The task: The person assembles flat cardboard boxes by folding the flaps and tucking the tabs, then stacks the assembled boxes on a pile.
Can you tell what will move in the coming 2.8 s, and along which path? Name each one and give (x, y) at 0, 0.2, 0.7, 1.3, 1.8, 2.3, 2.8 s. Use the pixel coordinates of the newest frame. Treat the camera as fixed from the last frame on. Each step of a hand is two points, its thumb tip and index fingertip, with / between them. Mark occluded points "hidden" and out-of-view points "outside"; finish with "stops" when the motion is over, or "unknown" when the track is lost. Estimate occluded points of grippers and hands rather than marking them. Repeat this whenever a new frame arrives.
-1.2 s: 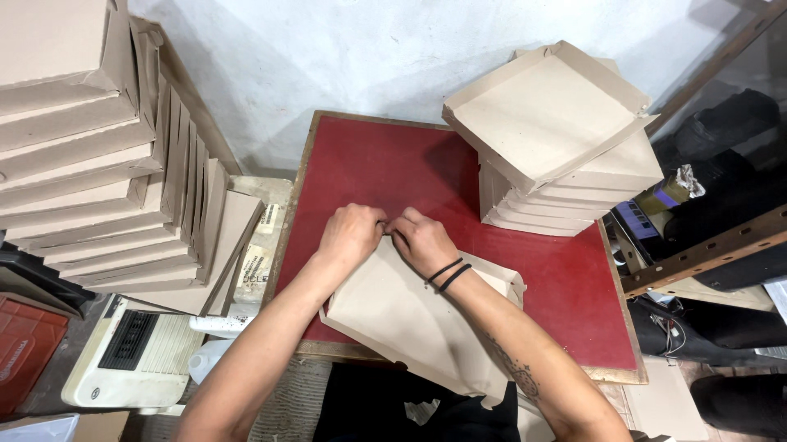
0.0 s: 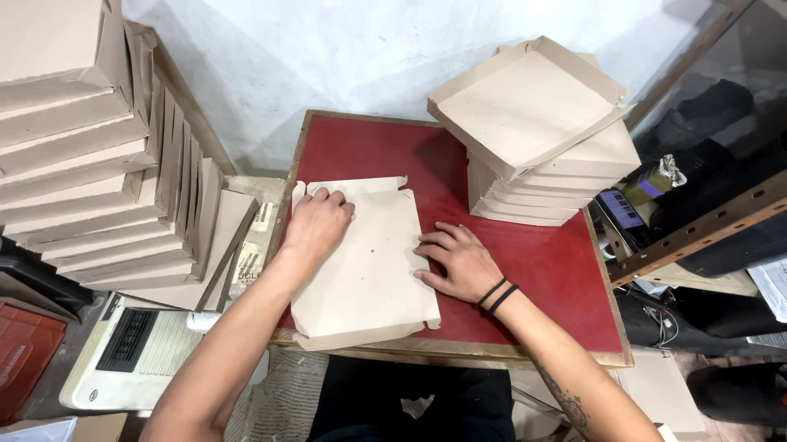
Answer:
flat cardboard box blank with notches: (365, 260) (362, 244) (356, 182) (364, 185) stops
folded open cardboard tray: (529, 104) (529, 104) (529, 104) (475, 126) (404, 276) (405, 293) (381, 307)
left hand: (349, 218)/(349, 214) (370, 236)/(370, 221) (389, 190)/(395, 167) (404, 172)/(408, 175) (362, 352)/(378, 341) (400, 286)/(406, 263) (369, 281)/(389, 286)
right hand: (420, 271)/(421, 251) (417, 259)/(417, 237) (445, 238)/(442, 233) (466, 240)/(463, 237) (478, 225)/(480, 215) (469, 262)/(467, 240) (420, 231)/(410, 217)

